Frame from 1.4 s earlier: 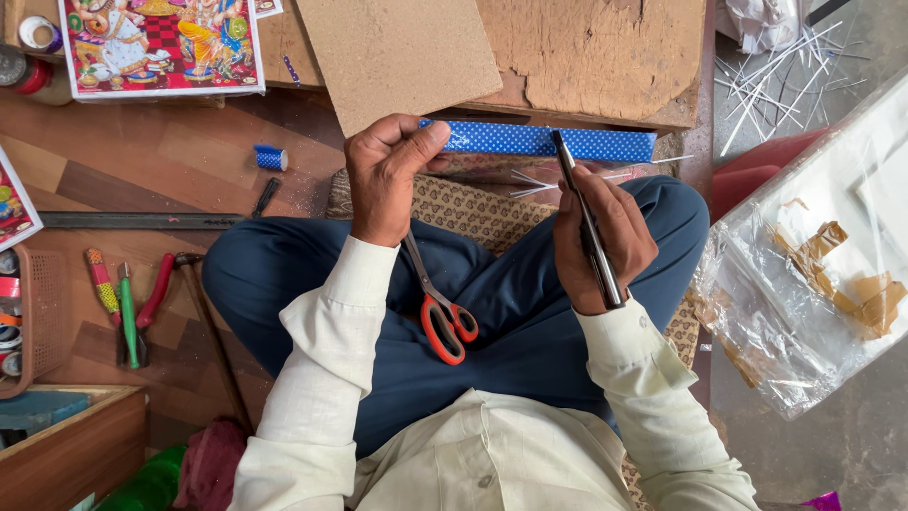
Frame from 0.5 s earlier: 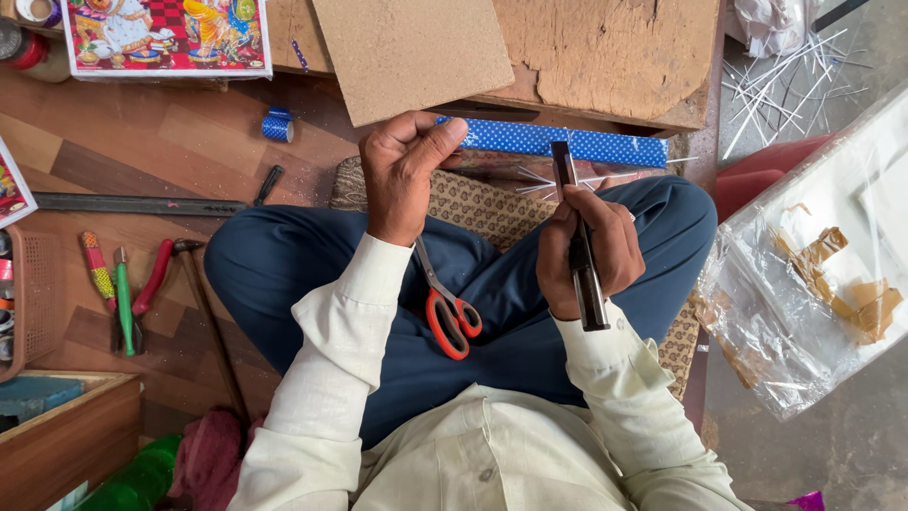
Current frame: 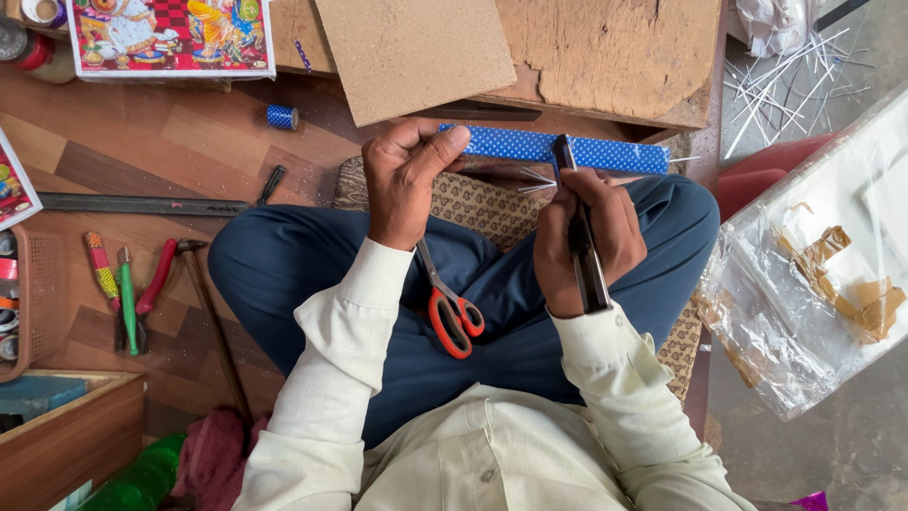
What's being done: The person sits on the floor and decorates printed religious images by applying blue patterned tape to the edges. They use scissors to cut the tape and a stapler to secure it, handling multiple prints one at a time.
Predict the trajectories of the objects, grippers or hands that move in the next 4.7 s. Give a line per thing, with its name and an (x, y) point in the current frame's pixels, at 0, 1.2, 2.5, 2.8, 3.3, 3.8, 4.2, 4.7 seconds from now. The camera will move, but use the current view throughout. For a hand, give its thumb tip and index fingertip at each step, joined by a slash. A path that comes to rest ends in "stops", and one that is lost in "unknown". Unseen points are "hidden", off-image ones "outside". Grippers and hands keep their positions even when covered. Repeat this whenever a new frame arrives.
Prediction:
cardboard-backed print with blue dotted tape edge: (539, 158) (507, 133) (564, 136) (578, 138) (566, 140) (574, 146) (564, 133) (559, 136)
black and steel stapler: (582, 230) (482, 268) stops
left hand: (459, 129)/(464, 136) (469, 100)/(466, 111) (523, 138)/(532, 85) (601, 141)/(576, 98) (600, 103)/(568, 112) (594, 74)/(570, 63) (550, 101)/(552, 90) (536, 99)/(539, 101)
right hand: (570, 191)/(573, 177) (522, 105)/(532, 115) (606, 130)/(642, 84) (649, 132)/(643, 136) (654, 111)/(647, 112) (608, 136)/(604, 114) (651, 131)/(645, 106) (613, 145)/(622, 104)

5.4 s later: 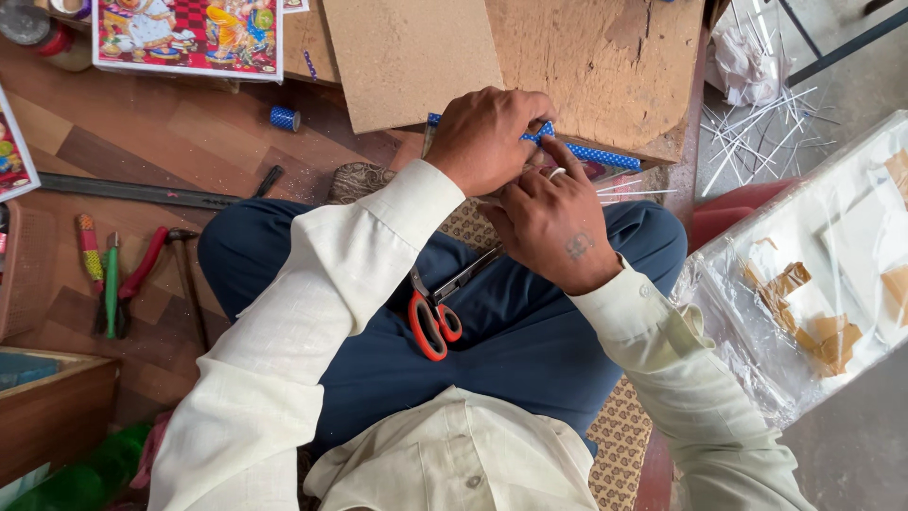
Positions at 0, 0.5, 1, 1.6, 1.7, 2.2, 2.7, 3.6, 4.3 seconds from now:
cardboard-backed print with blue dotted tape edge: (539, 153) (540, 151) (538, 151) (531, 161) (533, 160) (526, 164) (530, 168) (528, 168) (578, 143)
left hand: (532, 144)/(544, 121) (530, 146)/(548, 126) (525, 144)/(555, 118) (554, 130)/(540, 128) (551, 128)/(538, 129) (553, 131)/(538, 133) (553, 140)/(544, 133) (545, 118)/(540, 118) (551, 141)/(534, 121)
right hand: (490, 210)/(506, 198) (485, 235)/(506, 213) (487, 240)/(510, 210) (539, 164)/(566, 135) (539, 165)/(566, 136) (536, 167)/(568, 147) (536, 166)/(565, 145) (538, 170)/(544, 150) (610, 135)/(626, 121)

